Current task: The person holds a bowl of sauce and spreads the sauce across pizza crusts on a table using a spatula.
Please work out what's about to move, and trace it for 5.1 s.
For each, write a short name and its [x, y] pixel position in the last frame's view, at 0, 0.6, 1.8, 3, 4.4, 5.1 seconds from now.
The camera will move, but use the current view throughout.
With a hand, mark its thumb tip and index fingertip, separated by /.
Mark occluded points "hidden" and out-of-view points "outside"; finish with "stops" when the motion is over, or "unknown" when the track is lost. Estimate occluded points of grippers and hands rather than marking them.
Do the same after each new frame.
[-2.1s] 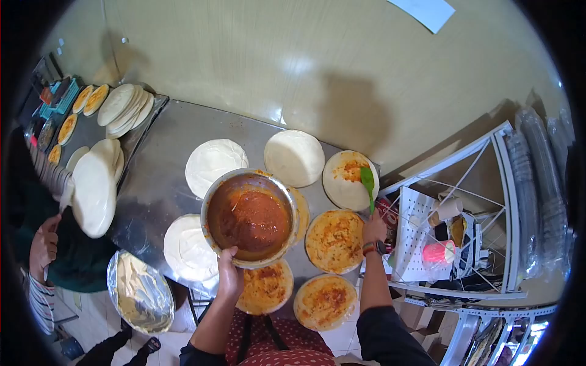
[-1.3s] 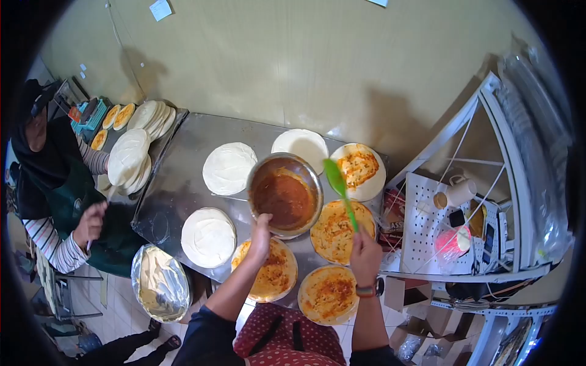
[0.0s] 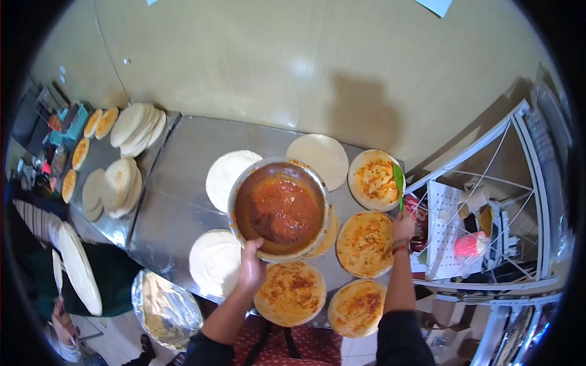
steel sauce bowl: [278, 210] [256, 248] [269, 197] [344, 331] hidden outside
green spatula: [399, 183] [369, 189] [364, 203] [479, 330] outside outside
left hand: [258, 239]/[266, 230] [243, 284]/[245, 267] [245, 224]/[251, 211] [322, 362]/[321, 336] unknown
right hand: [399, 213]/[403, 205] [384, 220]/[384, 211] [366, 238]/[370, 229] [464, 361]/[470, 348] unknown

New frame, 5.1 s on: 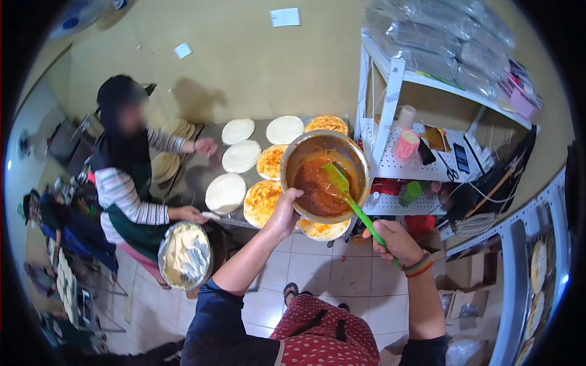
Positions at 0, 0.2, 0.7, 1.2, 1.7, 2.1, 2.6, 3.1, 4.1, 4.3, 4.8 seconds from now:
steel sauce bowl: [325, 177] [311, 165] [261, 152] [273, 140] [278, 137] [252, 150] [242, 158] [239, 151] [224, 139] [223, 146] [231, 153]
green spatula: [347, 196] [342, 168] [256, 168] [280, 145] [290, 138] [299, 127] [280, 131] [277, 137] [302, 123] [275, 123] [288, 146]
left hand: [301, 192]/[309, 188] [286, 175]/[293, 174] [242, 165]/[240, 158] [260, 152]/[253, 155] [266, 146]/[267, 148] [241, 161]/[246, 163] [232, 173]/[237, 172] [230, 164]/[234, 164] [213, 150]/[218, 151] [213, 158]/[217, 158] [226, 167]/[229, 167]
right hand: [378, 223]/[368, 238] [364, 197]/[366, 204] [280, 181]/[281, 196] [305, 156]/[309, 160] [308, 145]/[305, 155] [306, 140]/[307, 140] [293, 142]/[294, 141] [295, 146]/[292, 143] [309, 139]/[310, 133] [290, 131]/[290, 126] [303, 156]/[303, 153]

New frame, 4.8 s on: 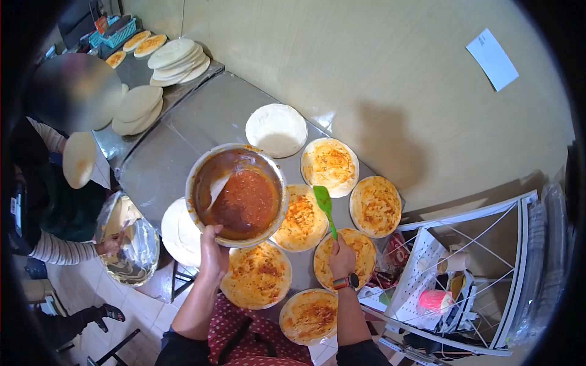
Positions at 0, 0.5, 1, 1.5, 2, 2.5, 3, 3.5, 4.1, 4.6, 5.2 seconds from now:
steel sauce bowl: [236, 195] [248, 176] [230, 182] [233, 216] [157, 197] [135, 177] [124, 234] [142, 259] [125, 220] [116, 234] [137, 216]
green spatula: [326, 207] [328, 195] [256, 201] [283, 251] [264, 205] [241, 178] [259, 180] [251, 193] [208, 194] [251, 211] [274, 185]
left hand: [218, 226]/[224, 217] [223, 196]/[225, 184] [212, 199]/[191, 176] [215, 244]/[213, 224] [146, 225]/[156, 216] [120, 205]/[128, 196] [120, 267]/[125, 255] [140, 293]/[143, 277] [115, 249]/[122, 237] [113, 264]/[119, 253] [126, 246]/[132, 233]
right hand: [336, 242]/[339, 232] [337, 245]/[341, 234] [281, 240]/[282, 242] [308, 276]/[292, 280] [284, 233]/[274, 235] [253, 219]/[253, 215] [279, 216]/[277, 205] [271, 228]/[270, 224] [235, 215]/[238, 216] [283, 237]/[279, 227] [292, 219]/[293, 216]

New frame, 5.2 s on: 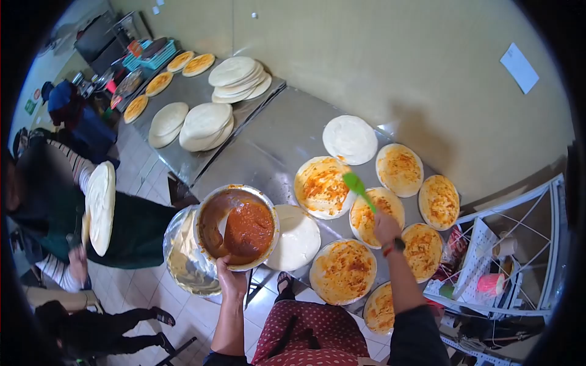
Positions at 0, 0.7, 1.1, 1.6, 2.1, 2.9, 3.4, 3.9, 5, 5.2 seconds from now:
steel sauce bowl: [236, 227] [228, 232] [239, 230] [237, 204] [261, 237] [338, 295] [259, 306] [232, 306] [205, 307] [203, 302]
green spatula: [359, 189] [345, 229] [359, 199] [354, 182] [362, 238] [368, 322] [297, 332] [280, 268] [311, 250] [281, 279]
left hand: [227, 257]/[229, 244] [223, 263]/[228, 251] [228, 259]/[232, 245] [223, 230]/[229, 221] [252, 268]/[247, 253] [313, 318]/[306, 293] [239, 321]/[239, 301] [226, 330]/[227, 315] [200, 330]/[204, 316] [196, 326]/[201, 311]
right hand: [377, 218]/[376, 216] [369, 254]/[367, 245] [372, 233]/[371, 225] [365, 211]/[367, 207] [381, 279]/[379, 268] [379, 342]/[368, 342] [309, 349]/[297, 344] [310, 295]/[307, 287] [327, 282]/[326, 272] [304, 308]/[304, 299]

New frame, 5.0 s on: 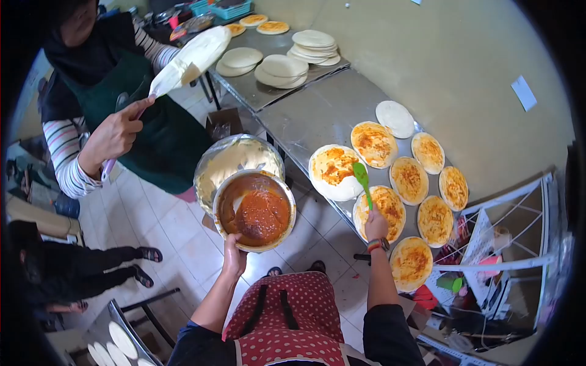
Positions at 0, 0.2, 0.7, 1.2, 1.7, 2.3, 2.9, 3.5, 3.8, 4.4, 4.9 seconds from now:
steel sauce bowl: [255, 210] [255, 204] [258, 217] [266, 207] [274, 196] [284, 199] [296, 171] [302, 157] [326, 153] [402, 138] [379, 130]
green spatula: [363, 181] [333, 201] [346, 213] [377, 180] [364, 186] [345, 156] [372, 180] [358, 176] [395, 137] [415, 162] [422, 132]
right hand: [371, 214]/[371, 206] [349, 235]/[349, 226] [358, 247]/[360, 234] [385, 214]/[386, 200] [387, 220]/[386, 206] [370, 182]/[364, 174] [385, 212]/[383, 209] [364, 210]/[363, 209] [413, 171]/[409, 169] [427, 182]/[418, 188] [430, 150]/[420, 151]

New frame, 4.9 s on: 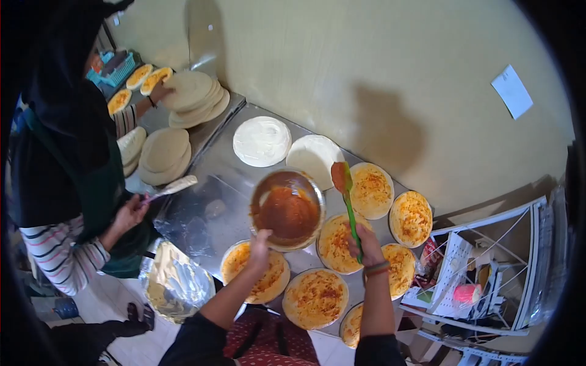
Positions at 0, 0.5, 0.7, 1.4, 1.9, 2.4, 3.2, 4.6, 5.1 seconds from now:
steel sauce bowl: [287, 210] [233, 223] [236, 235] [244, 222] [217, 210] [217, 234] [234, 219] [213, 299] [203, 356]
green spatula: [347, 197] [312, 163] [310, 157] [335, 169] [308, 157] [312, 187] [306, 162] [248, 297] outside
left hand: [266, 231]/[266, 224] [216, 255]/[224, 245] [226, 270]/[230, 258] [227, 253]/[230, 237] [199, 241]/[206, 227] [205, 269]/[210, 254] [214, 248]/[219, 235] [212, 326]/[205, 305] outside/[198, 357]
right hand: [360, 223]/[347, 226] [333, 195]/[331, 186] [330, 181]/[330, 178] [345, 198]/[345, 189] [321, 183]/[321, 177] [335, 215]/[333, 205] [330, 191]/[328, 177] [294, 335]/[285, 326] outside

